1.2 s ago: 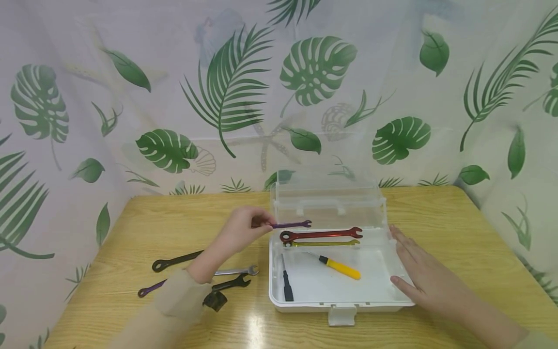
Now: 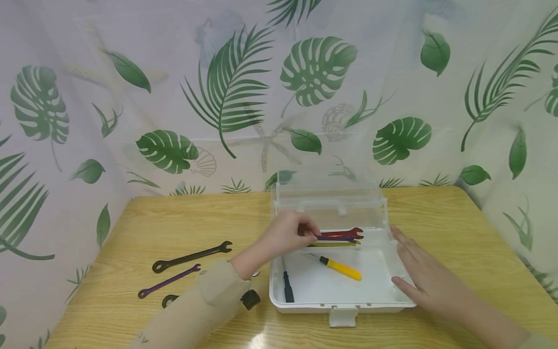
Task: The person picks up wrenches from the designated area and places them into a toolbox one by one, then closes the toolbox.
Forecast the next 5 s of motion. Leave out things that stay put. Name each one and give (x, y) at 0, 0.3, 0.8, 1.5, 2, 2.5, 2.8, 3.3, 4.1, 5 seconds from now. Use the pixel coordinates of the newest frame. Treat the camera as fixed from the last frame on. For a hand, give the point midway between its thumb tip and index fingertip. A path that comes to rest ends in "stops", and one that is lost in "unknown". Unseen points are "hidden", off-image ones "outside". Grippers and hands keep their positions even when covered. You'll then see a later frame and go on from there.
left hand: (322, 232) (323, 232) (324, 230) (322, 227) (311, 225) (292, 223) (277, 223) (256, 226) (232, 233) (218, 241)

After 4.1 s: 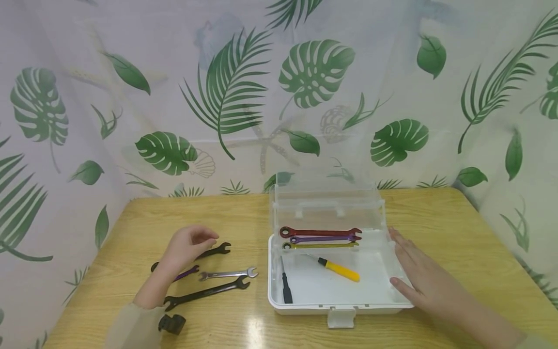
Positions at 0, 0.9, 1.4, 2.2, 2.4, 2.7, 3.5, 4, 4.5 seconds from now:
black ratchet wrench: (203, 254) (203, 254) (199, 255) (197, 255) (197, 256) (197, 255) (200, 253) (203, 245) (212, 237)
left hand: (230, 234) (216, 242) (214, 247) (215, 250) (214, 251) (215, 251) (218, 247) (221, 240) (227, 233)

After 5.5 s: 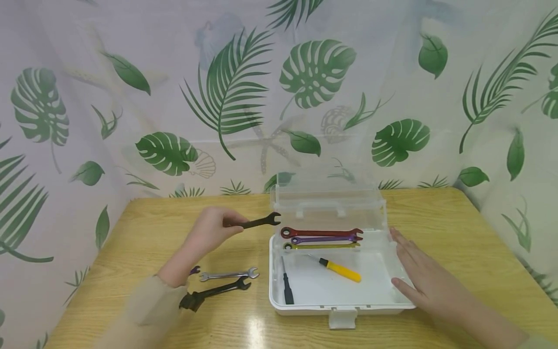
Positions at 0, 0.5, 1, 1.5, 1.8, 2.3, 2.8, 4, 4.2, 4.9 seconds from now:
black ratchet wrench: (246, 225) (269, 225) (294, 225) (314, 227) (322, 227) (330, 230) (331, 235) (326, 240) stops
left hand: (256, 222) (279, 221) (301, 221) (319, 222) (326, 222) (333, 224) (334, 227) (309, 222) (303, 221) (271, 220)

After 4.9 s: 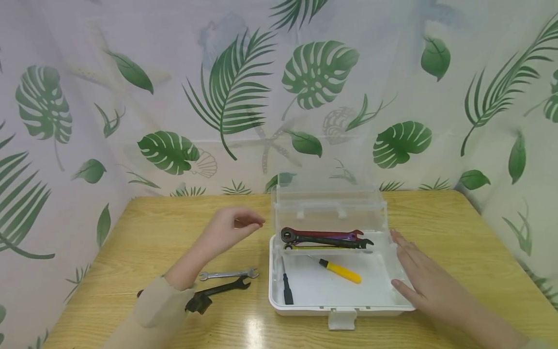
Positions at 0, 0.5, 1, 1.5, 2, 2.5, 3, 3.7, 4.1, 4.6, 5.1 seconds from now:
dark purple combination wrench: (175, 280) (175, 280) (175, 280) (175, 280) (175, 280) (175, 280) (173, 281) (175, 279) (177, 279) (179, 276) (189, 265)
left hand: (271, 220) (249, 226) (228, 236) (212, 245) (205, 255) (198, 262) (195, 269) (195, 271) (195, 272) (195, 268) (205, 257)

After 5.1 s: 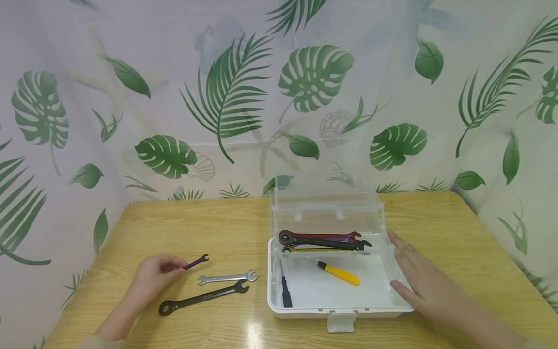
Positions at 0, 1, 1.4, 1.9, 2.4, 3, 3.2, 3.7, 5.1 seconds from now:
dark purple combination wrench: (186, 267) (233, 241) (254, 234) (282, 225) (305, 223) (328, 234) (329, 233) (329, 233) (326, 227)
left hand: (203, 261) (245, 237) (265, 229) (290, 222) (312, 218) (330, 227) (330, 227) (330, 224) (302, 222)

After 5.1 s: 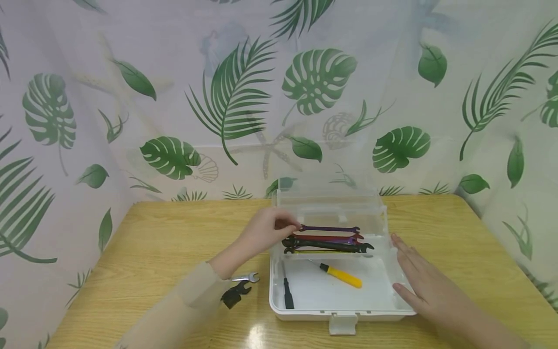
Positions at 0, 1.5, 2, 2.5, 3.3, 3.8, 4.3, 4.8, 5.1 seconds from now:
silver open-end wrench: (239, 279) (239, 279) (239, 279) (239, 279) (239, 279) (237, 278) (238, 276) (238, 271) (236, 264)
left hand: (305, 224) (256, 244) (250, 252) (249, 261) (248, 269) (247, 270) (246, 270) (247, 266) (246, 259)

